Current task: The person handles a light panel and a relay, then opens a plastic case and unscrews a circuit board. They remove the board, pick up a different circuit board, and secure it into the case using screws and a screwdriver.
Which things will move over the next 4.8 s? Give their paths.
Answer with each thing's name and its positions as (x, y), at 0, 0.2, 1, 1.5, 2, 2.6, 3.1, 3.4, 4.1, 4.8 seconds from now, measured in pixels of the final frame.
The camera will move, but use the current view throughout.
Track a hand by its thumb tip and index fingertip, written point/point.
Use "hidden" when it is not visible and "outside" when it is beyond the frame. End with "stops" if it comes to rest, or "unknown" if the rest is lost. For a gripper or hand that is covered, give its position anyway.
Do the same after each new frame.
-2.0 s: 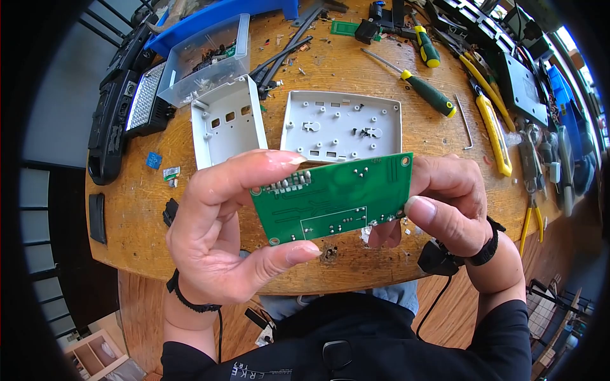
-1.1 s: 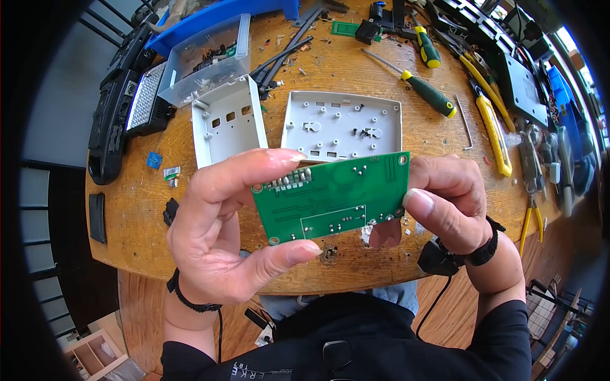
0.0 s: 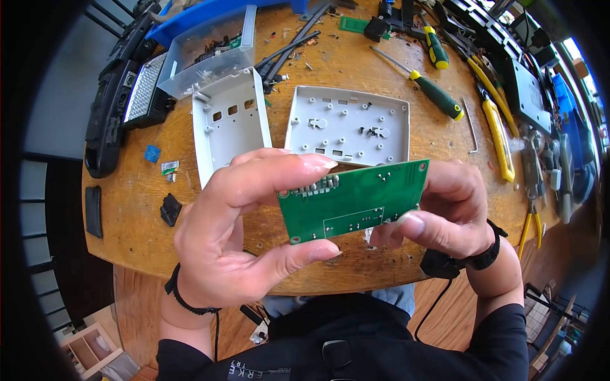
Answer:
green circuit board with buttons: (354, 201) (359, 203) (363, 204) (373, 229) (368, 234) (372, 232) (387, 240) (387, 240) (374, 205) (358, 218)
left hand: (335, 275)/(305, 167) (335, 272)/(313, 179) (344, 289)/(313, 165) (345, 274)/(347, 208) (346, 283)/(342, 206) (345, 302)/(329, 192) (350, 313)/(341, 195) (350, 304)/(347, 200) (336, 257)/(347, 229) (333, 256)/(327, 246)
right hand: (397, 215)/(383, 212) (387, 234)/(367, 205) (435, 213)/(383, 221) (401, 220)/(385, 212) (396, 219)/(388, 218) (431, 208)/(390, 216) (462, 251)/(394, 213) (403, 248)/(389, 198) (397, 218)/(391, 214) (397, 220)/(382, 225)

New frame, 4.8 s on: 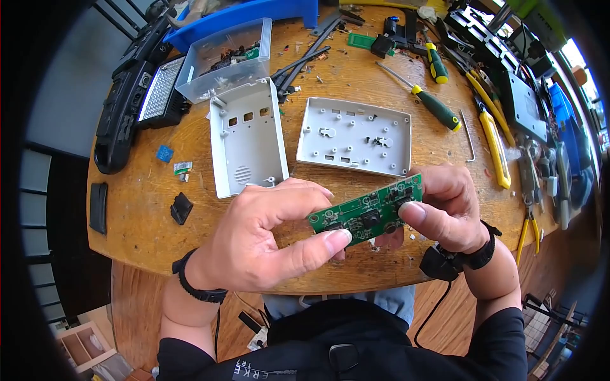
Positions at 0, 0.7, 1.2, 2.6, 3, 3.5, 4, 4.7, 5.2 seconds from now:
green circuit board with buttons: (367, 212) (374, 219) (377, 228) (373, 232) (369, 225) (378, 230) (377, 229) (372, 222) (379, 236)
left hand: (344, 245)/(338, 238) (349, 252)/(342, 236) (352, 259)/(346, 239) (346, 256)/(344, 238) (342, 247)/(338, 238) (353, 255)/(346, 239) (352, 256)/(346, 236) (343, 247)/(334, 240) (353, 263)/(346, 240)
right hand: (401, 213)/(387, 220) (386, 242)/(377, 225) (381, 245)/(385, 239) (389, 243)/(383, 244) (402, 232)/(385, 238) (386, 247)/(389, 241) (390, 242)/(391, 243) (403, 228)/(391, 234) (383, 250)/(399, 245)

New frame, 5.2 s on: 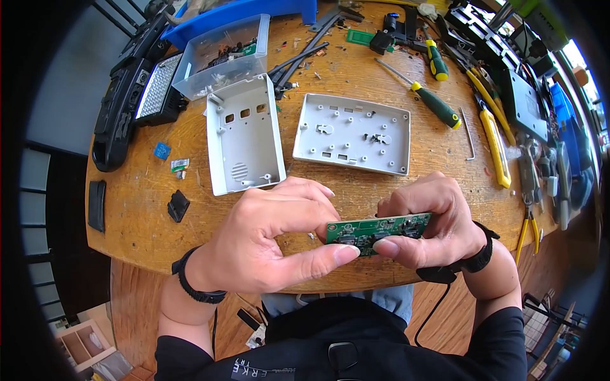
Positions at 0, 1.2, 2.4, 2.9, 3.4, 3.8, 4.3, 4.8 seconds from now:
green circuit board with buttons: (376, 235) (372, 220) (370, 214) (381, 202) (371, 216) (375, 239) (373, 226) (371, 223)
left hand: (349, 262)/(342, 239) (346, 250)/(335, 232) (342, 238)/(327, 233) (347, 236)/(332, 240) (341, 235)/(330, 239) (350, 256)/(328, 253) (350, 247)/(330, 247) (345, 241)/(330, 243)
right hand: (380, 250)/(397, 244) (385, 251)/(386, 233) (407, 220)/(381, 227) (421, 206)/(391, 213) (407, 218)/(386, 228) (383, 255)/(401, 247) (403, 238)/(390, 244) (402, 229)/(385, 241)

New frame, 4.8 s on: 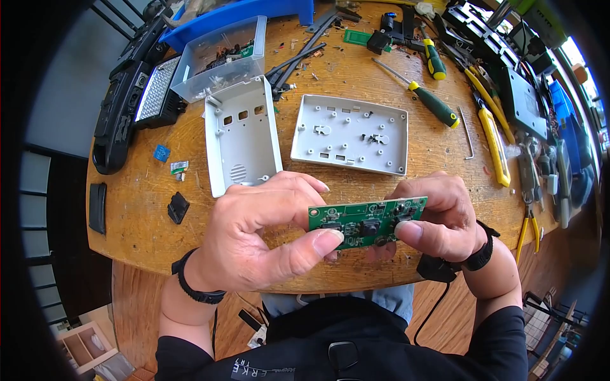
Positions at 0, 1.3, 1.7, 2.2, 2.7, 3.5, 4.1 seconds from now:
green circuit board with buttons: (367, 224) (369, 238) (375, 240) (372, 233) (366, 228) (378, 240) (368, 234)
left hand: (341, 241)/(326, 244) (342, 256)/(319, 255) (347, 261)/(325, 250) (343, 253)/(322, 245) (342, 248)/(322, 244) (348, 261)/(323, 249) (341, 253)/(322, 243)
right hand: (398, 230)/(382, 242) (382, 256)/(389, 250) (381, 252)/(401, 246) (386, 248)/(390, 243) (393, 240)/(380, 238) (380, 254)/(399, 247) (397, 246)/(381, 243)

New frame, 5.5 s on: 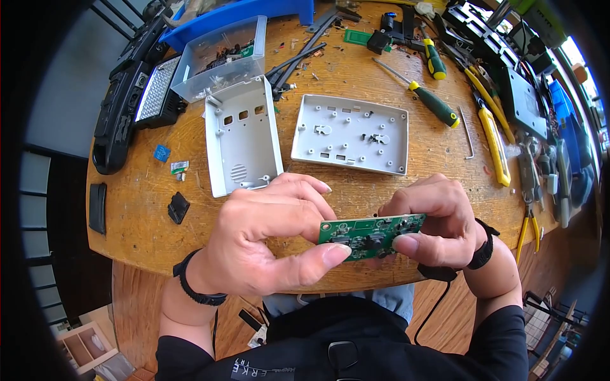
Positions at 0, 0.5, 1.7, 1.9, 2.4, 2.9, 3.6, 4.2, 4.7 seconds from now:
right hand: (400, 248)/(386, 247) (381, 252)/(398, 247) (391, 256)/(387, 249) (381, 254)/(403, 245) (384, 249)/(391, 245) (399, 248)/(382, 244) (382, 256)/(399, 248) (408, 253)/(389, 248) (385, 253)/(388, 243)

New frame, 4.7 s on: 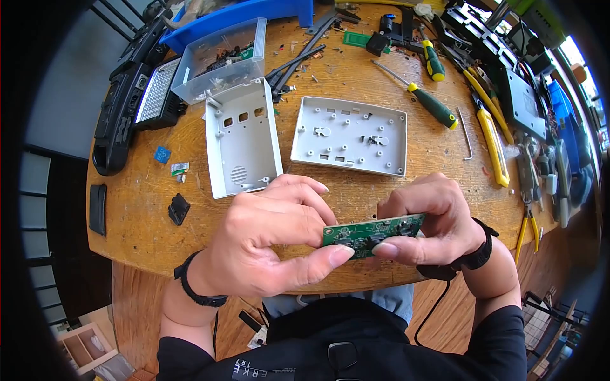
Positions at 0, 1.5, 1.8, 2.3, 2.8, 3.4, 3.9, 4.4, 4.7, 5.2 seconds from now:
green circuit board with buttons: (372, 236) (369, 236) (370, 239) (378, 241) (357, 207) (336, 211) (331, 212) (349, 212) (349, 212) (344, 218)
left hand: (346, 259)/(318, 257) (339, 254)/(322, 248) (342, 262)/(323, 256) (350, 261)/(332, 253) (312, 193)/(313, 214) (300, 186)/(299, 209) (297, 202)/(286, 216) (306, 193)/(310, 202) (304, 193)/(307, 199) (305, 217)/(300, 222)
right hand: (384, 253)/(387, 244) (393, 248)/(384, 244) (385, 256)/(396, 245) (381, 257)/(398, 247) (422, 195)/(384, 216) (386, 229)/(383, 228) (379, 228)/(384, 224) (409, 225)/(401, 241) (410, 220)/(401, 236) (411, 217)/(398, 232)

